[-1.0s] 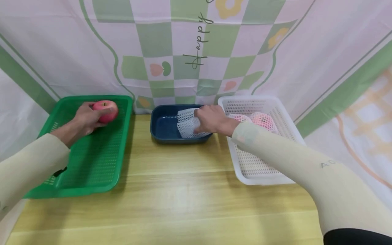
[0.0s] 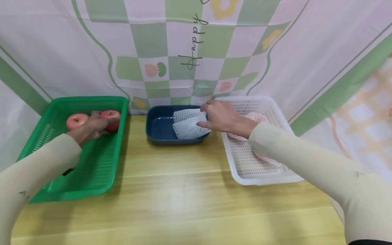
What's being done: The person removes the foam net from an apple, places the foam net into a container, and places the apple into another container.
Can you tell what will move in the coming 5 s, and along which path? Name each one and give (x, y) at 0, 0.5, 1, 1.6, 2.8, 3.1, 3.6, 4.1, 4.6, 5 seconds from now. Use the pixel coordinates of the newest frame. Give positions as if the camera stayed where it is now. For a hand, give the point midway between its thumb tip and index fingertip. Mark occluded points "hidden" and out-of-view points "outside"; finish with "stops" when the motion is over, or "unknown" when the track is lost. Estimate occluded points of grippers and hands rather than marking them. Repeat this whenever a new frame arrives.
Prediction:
red apple: hidden (268, 149) (268, 149) (268, 149) (267, 147) (266, 147) (264, 145) (263, 145) (264, 141) (262, 134)
white foam net: hidden (270, 151) (270, 151) (270, 151) (267, 148) (266, 148) (264, 146) (263, 145) (264, 142) (262, 135)
left hand: (117, 116) (115, 120) (112, 114) (110, 109) (109, 110) (112, 114) (116, 117) (122, 119) (127, 123) (130, 127)
right hand: (207, 118) (215, 115) (232, 109) (261, 121) (281, 152) (278, 154) (274, 150) (273, 148) (274, 147) (269, 139)

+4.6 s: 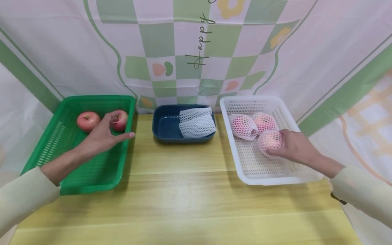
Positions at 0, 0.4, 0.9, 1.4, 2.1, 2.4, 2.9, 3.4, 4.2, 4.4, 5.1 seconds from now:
red apple: (270, 142) (269, 134) (248, 126) (218, 131) (187, 148) (183, 150) (179, 158) (179, 164) (183, 164) stops
white foam net: (270, 142) (268, 135) (247, 127) (217, 131) (187, 148) (182, 150) (178, 158) (178, 164) (183, 165) stops
left hand: (135, 122) (137, 125) (144, 131) (152, 136) (163, 144) (166, 147) (165, 149) (166, 150) (168, 154) (169, 155) (172, 160)
right hand: (281, 147) (276, 139) (255, 130) (227, 132) (198, 148) (193, 150) (189, 159) (189, 164) (195, 163) (198, 162) (198, 165)

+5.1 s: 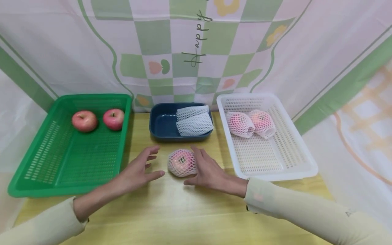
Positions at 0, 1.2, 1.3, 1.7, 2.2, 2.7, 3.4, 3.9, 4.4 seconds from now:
left hand: (170, 159) (171, 163) (172, 163) (172, 162) (172, 162) (176, 163) (184, 166) (188, 168) (187, 169)
right hand: (196, 163) (190, 162) (191, 162) (193, 162) (193, 164) (194, 164) (195, 166) (191, 167) (189, 169)

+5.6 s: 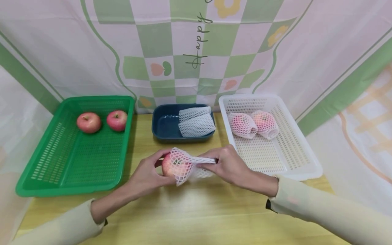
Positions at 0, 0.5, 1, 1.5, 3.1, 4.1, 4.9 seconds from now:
red apple: (176, 165) (169, 161) (165, 161) (154, 151) (95, 126) hidden hidden
white foam net: (190, 165) (193, 156) (189, 135) (180, 112) (172, 119) (176, 115) (176, 115)
left hand: (184, 165) (181, 160) (175, 159) (163, 150) (102, 122) unknown
right hand: (204, 164) (208, 153) (205, 131) (201, 109) (187, 115) (199, 106) (226, 110)

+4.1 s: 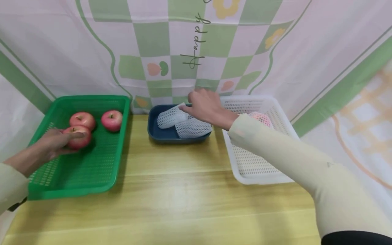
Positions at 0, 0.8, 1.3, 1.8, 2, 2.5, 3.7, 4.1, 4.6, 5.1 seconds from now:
apple in white foam net: (240, 127) (240, 127) (240, 127) (240, 127) (240, 127) (240, 127) (239, 126) (237, 126) (238, 125) (241, 117)
right hand: (196, 107) (223, 111) (244, 110) (256, 117) (259, 119) (257, 124) (247, 122) (245, 127) (244, 126) (249, 120)

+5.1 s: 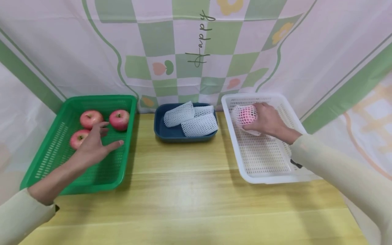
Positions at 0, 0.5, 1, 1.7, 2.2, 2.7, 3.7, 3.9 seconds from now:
apple in white foam net: (246, 116) (245, 112) (228, 123) (201, 148) (188, 165) (185, 171) (187, 172) (188, 172)
left hand: (122, 131) (127, 132) (138, 135) (153, 144) (160, 150) (165, 157) (172, 166) (173, 167)
right hand: (256, 119) (255, 114) (238, 124) (212, 150) (199, 167) (195, 172) (198, 172) (199, 172)

